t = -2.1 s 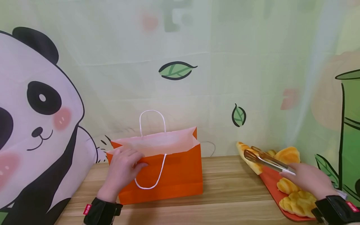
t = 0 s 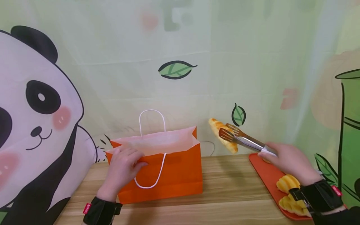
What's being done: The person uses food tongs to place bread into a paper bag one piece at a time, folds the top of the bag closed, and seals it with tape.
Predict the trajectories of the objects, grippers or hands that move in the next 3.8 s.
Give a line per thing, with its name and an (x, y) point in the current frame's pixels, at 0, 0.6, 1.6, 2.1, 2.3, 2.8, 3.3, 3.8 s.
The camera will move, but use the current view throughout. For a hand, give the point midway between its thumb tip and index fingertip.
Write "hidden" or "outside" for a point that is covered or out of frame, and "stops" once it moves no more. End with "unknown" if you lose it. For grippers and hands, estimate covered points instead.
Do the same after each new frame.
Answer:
metal food tongs: (249, 141) (240, 135) (230, 128) (222, 126) (216, 125) (206, 132) (202, 141) (202, 143)
long striped croissant: (223, 136) (214, 128) (204, 120) (195, 118) (189, 118) (178, 124) (173, 135) (172, 140)
right hand: (251, 151) (244, 143) (235, 136) (227, 134) (222, 134) (212, 140) (210, 144) (211, 146)

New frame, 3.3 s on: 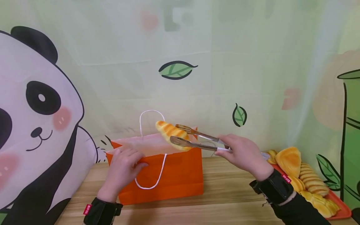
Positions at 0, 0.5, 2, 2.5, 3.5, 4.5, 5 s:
metal food tongs: (203, 141) (203, 144) (205, 142) (211, 139) (226, 138) (244, 143) (252, 147)
right hand: (211, 145) (212, 147) (213, 146) (218, 144) (230, 144) (247, 149) (255, 151)

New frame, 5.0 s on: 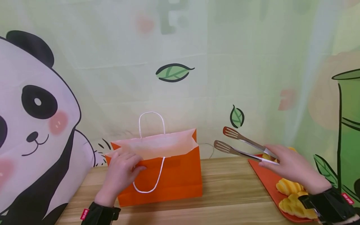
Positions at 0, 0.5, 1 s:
metal food tongs: (249, 148) (258, 153) (264, 156)
right hand: (252, 152) (260, 157) (266, 160)

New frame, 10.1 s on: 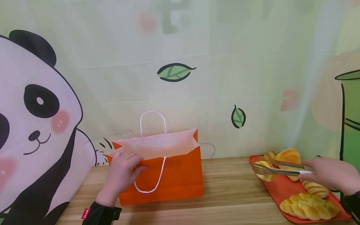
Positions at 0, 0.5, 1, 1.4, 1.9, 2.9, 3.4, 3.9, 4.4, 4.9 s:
metal food tongs: (284, 167) (277, 163) (271, 161) (264, 157) (258, 151) (239, 137) (229, 133) (220, 131) (210, 136) (206, 141)
small round striped bun: (264, 171) (256, 167) (249, 163) (241, 158) (233, 153) (213, 138) (204, 135) (196, 133) (186, 137) (181, 141)
right hand: (288, 169) (282, 167) (274, 163) (266, 160) (259, 155) (244, 139) (237, 136) (230, 134) (219, 140) (214, 143)

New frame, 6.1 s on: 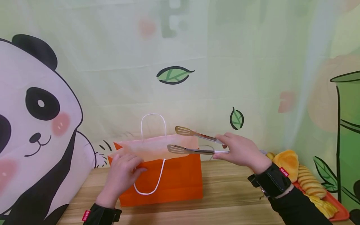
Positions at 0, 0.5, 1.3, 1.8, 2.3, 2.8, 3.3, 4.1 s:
metal food tongs: (202, 144) (204, 144) (214, 142) (221, 142) (232, 142) (241, 144) (245, 147) (259, 157)
right hand: (209, 146) (210, 146) (219, 148) (225, 146) (235, 148) (244, 147) (249, 149) (261, 158)

